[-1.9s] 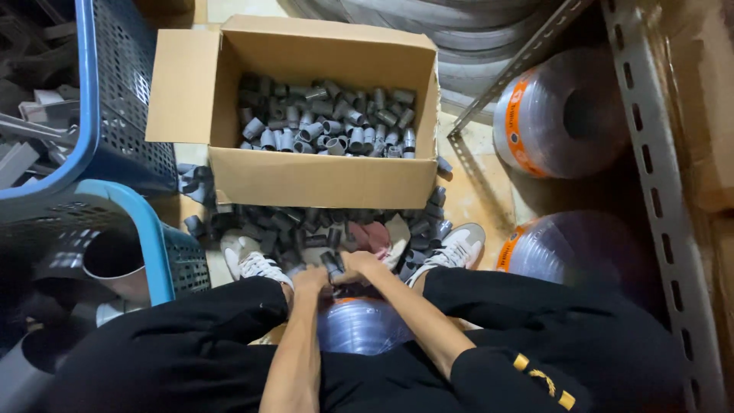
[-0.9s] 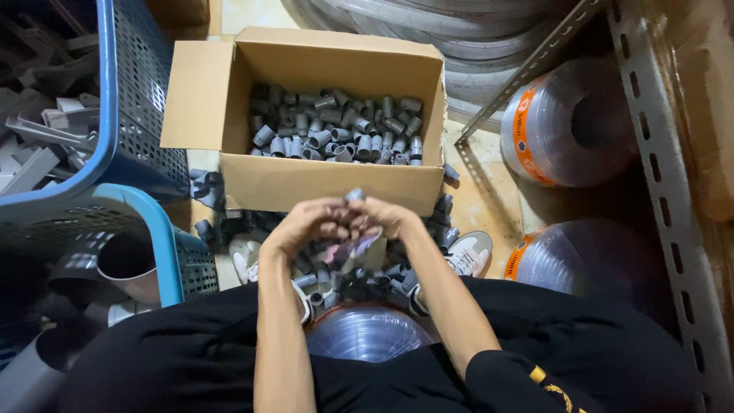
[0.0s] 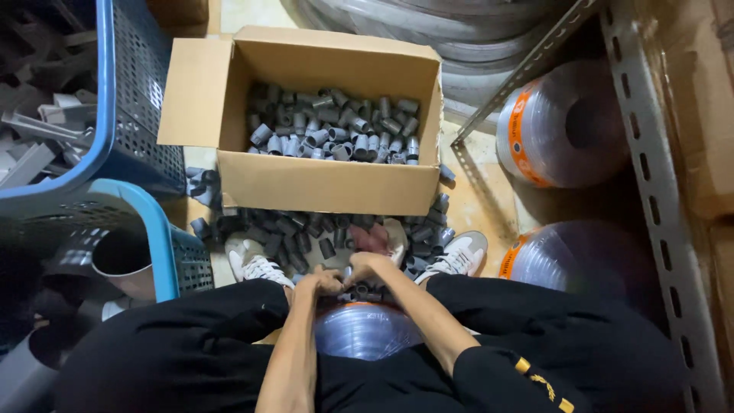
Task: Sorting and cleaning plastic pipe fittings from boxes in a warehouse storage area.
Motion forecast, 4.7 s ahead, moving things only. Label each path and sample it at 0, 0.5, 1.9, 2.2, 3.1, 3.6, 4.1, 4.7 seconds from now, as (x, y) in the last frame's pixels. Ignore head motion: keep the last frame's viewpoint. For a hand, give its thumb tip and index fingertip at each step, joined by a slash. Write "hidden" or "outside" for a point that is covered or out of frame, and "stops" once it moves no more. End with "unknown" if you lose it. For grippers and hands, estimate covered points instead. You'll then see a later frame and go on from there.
pink and lilac cloth: (376, 239) (376, 239) (376, 239) (363, 265) (373, 251) (386, 251) (341, 216) (386, 240)
handful of gray pipe fittings: (341, 279) (332, 230) hidden hidden hidden hidden hidden hidden
handful of gray pipe fittings: hidden hidden hidden hidden hidden (335, 263) (325, 172) hidden
left hand: (343, 287)/(343, 277) (330, 243)/(327, 241) (338, 277)/(333, 278) (335, 253)/(335, 262) (330, 242)/(328, 249) (330, 255)/(328, 264) (321, 171)/(316, 170) (306, 205)/(310, 207)
right hand: (338, 267)/(348, 254) (326, 226)/(327, 225) (333, 263)/(345, 257) (325, 245)/(337, 256) (344, 235)/(347, 239) (339, 252)/(352, 249) (342, 165)/(338, 170) (335, 254)/(352, 248)

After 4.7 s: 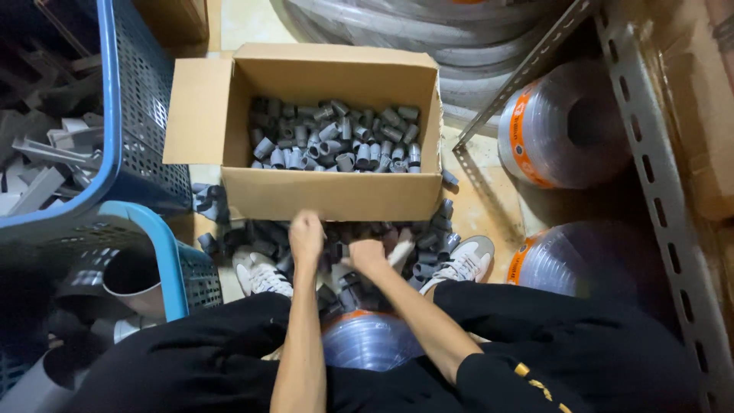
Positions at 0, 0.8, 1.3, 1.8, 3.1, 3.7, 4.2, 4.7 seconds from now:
pink and lilac cloth: (392, 247) (394, 257) (359, 224) (382, 265) (346, 222) (364, 201) (358, 231) (392, 257)
handful of gray pipe fittings: hidden (341, 272) (345, 161) hidden hidden hidden hidden hidden
handful of gray pipe fittings: hidden hidden hidden hidden (332, 184) (353, 161) hidden hidden
left hand: (313, 214)/(317, 216) (336, 262)/(329, 274) (322, 194)/(334, 202) (351, 279)/(335, 274) (306, 170)/(317, 180) (348, 167)/(349, 154) (338, 205)/(340, 206) (339, 263)/(335, 276)
right hand: (342, 262)/(359, 255) (344, 273)/(359, 270) (354, 185)/(354, 171) (362, 254)/(366, 251) (354, 162)/(354, 189) (372, 155)/(375, 170) (350, 201)/(353, 214) (338, 265)/(354, 266)

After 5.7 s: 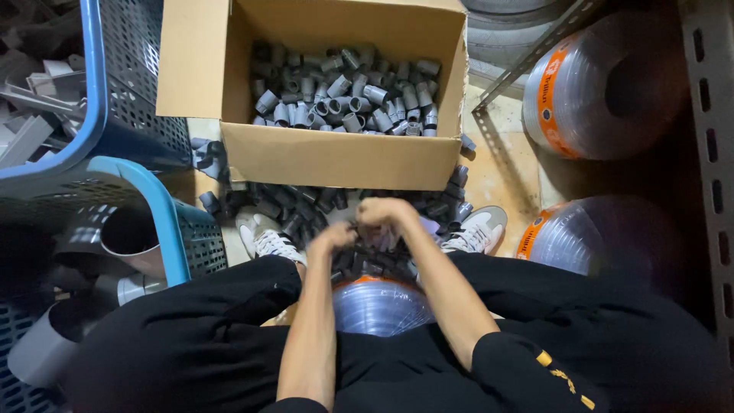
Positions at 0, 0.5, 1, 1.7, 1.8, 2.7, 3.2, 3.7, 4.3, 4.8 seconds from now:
pink and lilac cloth: (401, 232) (413, 234) (375, 195) (386, 239) stops
handful of gray pipe fittings: hidden (358, 250) (350, 115) hidden hidden hidden hidden hidden hidden hidden
handful of gray pipe fittings: hidden hidden hidden (356, 262) (356, 265) (353, 111) hidden hidden hidden hidden
handful of gray pipe fittings: hidden hidden hidden hidden hidden hidden (342, 246) (339, 171) hidden hidden
left hand: (356, 238)/(352, 239) (356, 255)/(352, 244) (347, 146)/(344, 123) (346, 258)/(344, 252) (345, 257)/(341, 260) (338, 156)/(348, 141) (345, 245)/(342, 247) (327, 169)/(332, 168) (348, 254)/(340, 255) (352, 243)/(350, 241)
right hand: (361, 226)/(366, 231) (366, 263)/(374, 252) (362, 152)/(352, 130) (371, 238)/(380, 243) (370, 244)/(375, 248) (368, 135)/(369, 136) (337, 250)/(344, 240) (354, 149)/(350, 162) (355, 248)/(356, 240) (353, 245)/(372, 243)

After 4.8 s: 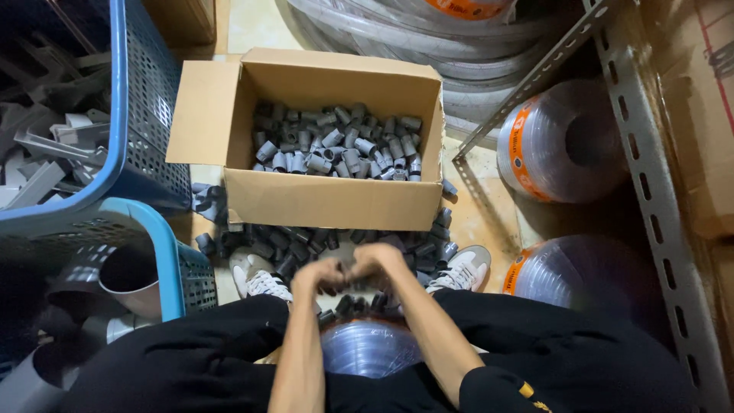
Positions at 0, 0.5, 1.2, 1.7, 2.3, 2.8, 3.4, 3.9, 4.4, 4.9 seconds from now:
handful of gray pipe fittings: (346, 273) (355, 161) hidden hidden hidden hidden hidden hidden hidden hidden
handful of gray pipe fittings: hidden hidden hidden hidden hidden (343, 302) (334, 155) hidden hidden hidden
handful of gray pipe fittings: hidden hidden hidden hidden hidden hidden hidden (343, 294) (332, 213) hidden
left hand: (346, 281)/(344, 280) (348, 168)/(345, 157) (351, 269)/(344, 268) (351, 258)/(352, 262) (340, 266)/(335, 268) (346, 304)/(347, 305) (305, 204)/(305, 179) (353, 299)/(348, 296) (327, 201)/(328, 216) (332, 299)/(328, 299)
right hand: (348, 281)/(366, 279) (371, 153)/(365, 155) (353, 268)/(364, 263) (349, 259)/(362, 261) (346, 236)/(344, 244) (352, 302)/(352, 296) (360, 176)/(353, 183) (352, 290)/(351, 278) (341, 210)/(343, 208) (332, 271)/(340, 274)

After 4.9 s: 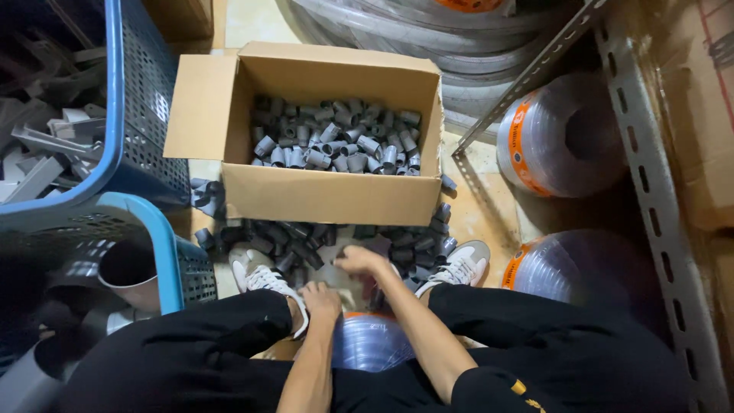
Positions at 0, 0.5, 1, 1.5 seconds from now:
handful of gray pipe fittings: hidden (338, 295) (337, 228) hidden
left hand: (336, 294)/(332, 294) (335, 286)/(327, 285) (346, 225)/(337, 220) (323, 261)/(309, 261)
right hand: (336, 266)/(344, 269) (324, 293)/(337, 297) (335, 206)/(345, 227) (335, 222)/(339, 234)

